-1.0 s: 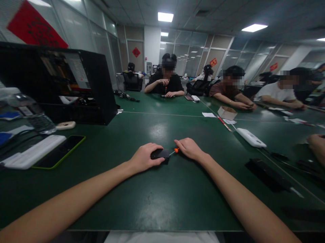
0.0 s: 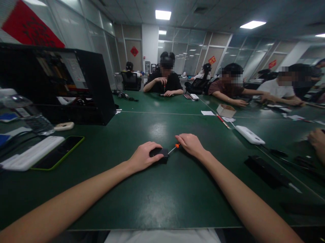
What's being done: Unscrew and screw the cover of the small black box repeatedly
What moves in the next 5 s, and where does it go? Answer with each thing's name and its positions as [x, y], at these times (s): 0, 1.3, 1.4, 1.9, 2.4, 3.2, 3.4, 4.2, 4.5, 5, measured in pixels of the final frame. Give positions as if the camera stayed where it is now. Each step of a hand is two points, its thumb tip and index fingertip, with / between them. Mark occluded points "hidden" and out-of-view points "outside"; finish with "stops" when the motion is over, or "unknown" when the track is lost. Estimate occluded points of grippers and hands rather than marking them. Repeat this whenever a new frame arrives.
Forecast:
orange and black screwdriver: [178, 145] [176, 147] [178, 145] [180, 145] [176, 149] [168, 145] [166, 146] [166, 147] [170, 146] hidden
left hand: [163, 155]/[162, 149] [163, 157]/[162, 150] [164, 158]/[162, 150] [162, 159]/[162, 148] [162, 160]/[162, 148] [162, 157]/[162, 148] [156, 158]/[157, 146] [152, 158]/[154, 148] stops
right hand: [175, 136]/[179, 143] [173, 139]/[181, 146] [175, 138]/[182, 143] [177, 139]/[182, 147] [172, 142]/[179, 151] [169, 148]/[170, 145] [167, 149]/[168, 145] [168, 150]/[165, 148] [170, 149]/[170, 147] [161, 164]/[158, 150]

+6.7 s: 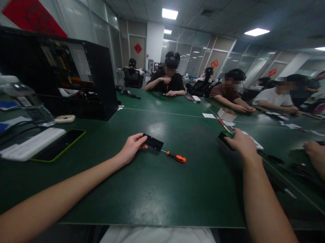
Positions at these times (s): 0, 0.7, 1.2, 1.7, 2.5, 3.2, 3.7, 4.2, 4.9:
small black box with green circuit board: hidden [235, 147] [235, 147] [235, 147] [233, 147] [241, 150] [247, 153] stops
flat black box cover: [153, 142] [157, 147] [233, 136] [233, 139] [233, 141] [239, 144] [249, 149] stops
small black box: [269, 177] [269, 177] hidden hidden hidden hidden [266, 175] [225, 155] [158, 153]
left hand: [150, 137]/[149, 139] [156, 149]/[160, 145] [155, 145]/[157, 142] [155, 146]/[157, 145] [155, 147]/[157, 147] [155, 147]/[157, 147] [155, 146]/[157, 147] [155, 146]/[157, 147] [158, 156]/[160, 144]

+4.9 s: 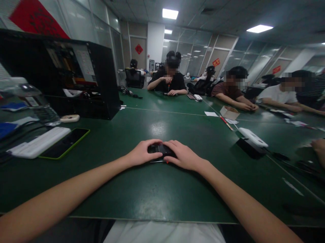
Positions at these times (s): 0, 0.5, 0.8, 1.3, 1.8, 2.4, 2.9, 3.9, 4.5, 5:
orange and black screwdriver: [167, 161] [179, 158] [185, 147] [194, 130] [188, 136] [187, 135] [176, 130] [180, 132] stops
small black box: [160, 150] [166, 150] [166, 151] [166, 151] [166, 151] [166, 151] [166, 151] [167, 154] stops
right hand: [165, 159]/[162, 144] [184, 160]/[183, 155] [188, 143]/[186, 138] [200, 124]/[207, 117] [190, 135]/[193, 122] [189, 137]/[195, 123] [173, 133]/[175, 111] [178, 136]/[185, 112] stops

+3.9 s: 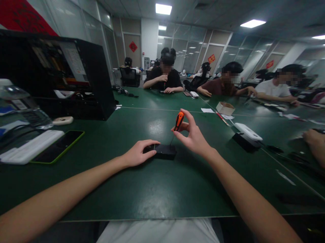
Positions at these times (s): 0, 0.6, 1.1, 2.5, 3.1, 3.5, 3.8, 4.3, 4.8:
orange and black screwdriver: [176, 129] [177, 129] [177, 129] [168, 134] [170, 137] [171, 134] [176, 135] [175, 134] [177, 137]
right hand: [174, 133]/[180, 109] [172, 133]/[180, 110] [173, 135]/[180, 110] [168, 141]/[172, 116] [167, 144]/[166, 125] [169, 142]/[171, 119] [166, 146]/[159, 142] [167, 144]/[158, 146] [168, 145]/[159, 146]

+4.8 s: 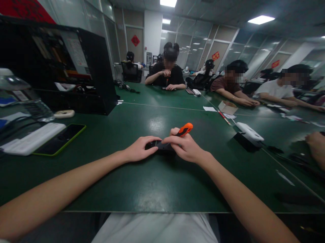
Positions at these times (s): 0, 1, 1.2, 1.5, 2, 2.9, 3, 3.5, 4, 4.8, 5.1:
orange and black screwdriver: [180, 134] [175, 137] [177, 137] [178, 136] [184, 133] [181, 134] [182, 134] [181, 142] [178, 141] [169, 138] [182, 150]
small black box: [163, 147] [166, 148] [165, 147] [164, 146] [155, 144] stops
left hand: [158, 147]/[163, 141] [167, 149]/[172, 144] [167, 153]/[168, 138] [165, 152]/[166, 142] [157, 147]/[159, 139] [158, 146]/[159, 139] [158, 146]/[159, 139] [159, 146]/[158, 140] [156, 143]/[155, 138] [158, 148]/[158, 141] [158, 147]/[159, 140]
right hand: [171, 141]/[162, 142] [179, 133]/[179, 120] [182, 133]/[180, 122] [182, 131]/[180, 127] [191, 126]/[187, 128] [188, 125]/[183, 126] [186, 125]/[182, 126] [182, 145]/[187, 141] [175, 140]/[182, 153] [156, 129]/[167, 128] [189, 155]/[183, 161]

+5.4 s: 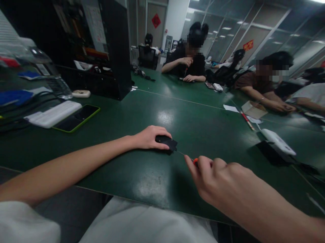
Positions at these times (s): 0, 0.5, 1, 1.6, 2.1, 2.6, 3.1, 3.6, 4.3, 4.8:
orange and black screwdriver: [196, 161] [203, 153] [199, 151] [198, 152] [195, 149] [202, 153] [206, 147] [195, 152] [186, 147] [179, 140]
right hand: [204, 170]/[191, 169] [215, 160]/[193, 153] [209, 157]/[191, 150] [206, 156]/[189, 150] [203, 154]/[189, 148] [216, 157]/[197, 148] [212, 153]/[199, 146] [199, 155]/[194, 152] [181, 149]/[180, 146] [180, 143]/[177, 138]

